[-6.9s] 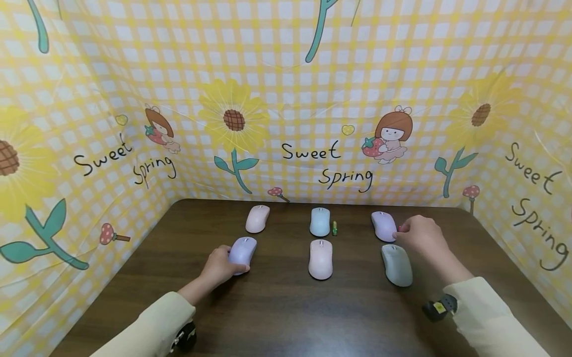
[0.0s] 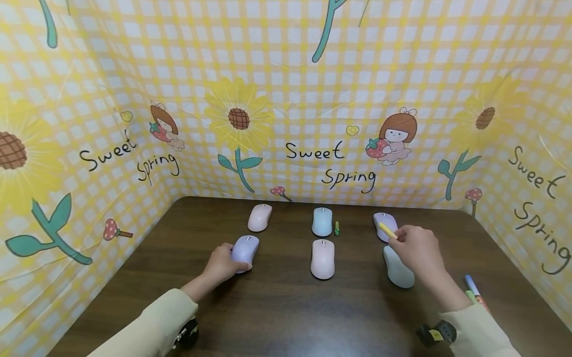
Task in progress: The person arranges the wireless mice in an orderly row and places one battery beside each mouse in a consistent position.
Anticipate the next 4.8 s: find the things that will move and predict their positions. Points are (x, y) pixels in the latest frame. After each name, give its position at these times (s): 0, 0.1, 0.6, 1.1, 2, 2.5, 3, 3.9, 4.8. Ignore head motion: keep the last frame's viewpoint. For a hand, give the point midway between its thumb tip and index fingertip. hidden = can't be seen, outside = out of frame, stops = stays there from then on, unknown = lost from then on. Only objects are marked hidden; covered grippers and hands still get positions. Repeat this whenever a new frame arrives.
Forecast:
yellow battery: (388, 231) (380, 231) (346, 226) (318, 220) (281, 220) (278, 228) (275, 227) (273, 224) (274, 223)
right hand: (383, 238) (376, 237) (341, 233) (314, 231) (273, 226) (268, 232) (266, 232) (264, 227) (264, 226)

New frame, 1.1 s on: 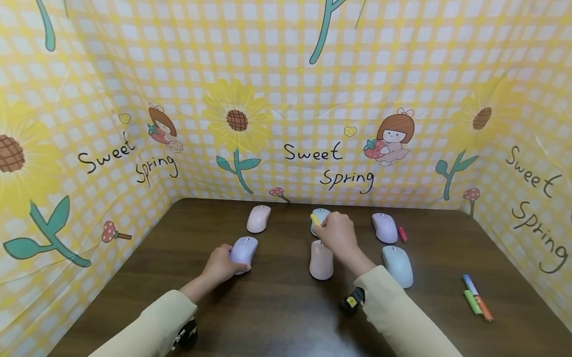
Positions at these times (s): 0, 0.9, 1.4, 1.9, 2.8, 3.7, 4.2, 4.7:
yellow battery: (316, 221) (280, 221) (277, 229) (274, 228) (272, 225) (273, 224) (275, 224) (281, 224)
right hand: (312, 231) (272, 227) (267, 233) (265, 233) (263, 229) (263, 227) (273, 216) (276, 226)

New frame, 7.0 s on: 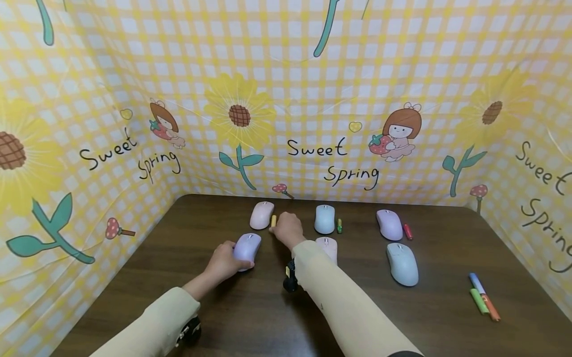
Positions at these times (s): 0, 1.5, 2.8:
right hand: (265, 228) (302, 202) (390, 228)

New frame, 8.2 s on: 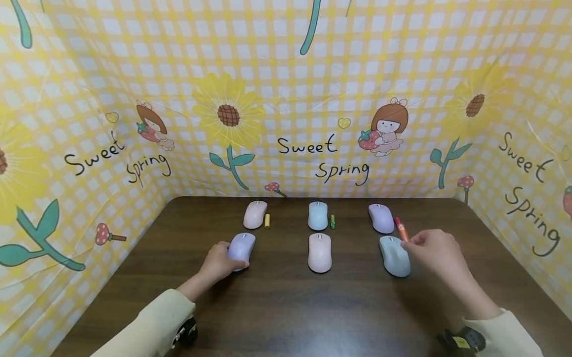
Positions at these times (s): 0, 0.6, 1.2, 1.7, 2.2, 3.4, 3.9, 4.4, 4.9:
orange battery: (403, 233) (355, 229) (311, 234) (281, 245) (265, 254) hidden hidden hidden (256, 262)
right hand: (393, 246) (347, 240) (307, 245) (277, 254) (259, 259) (247, 270) (247, 270) (245, 269) (249, 262)

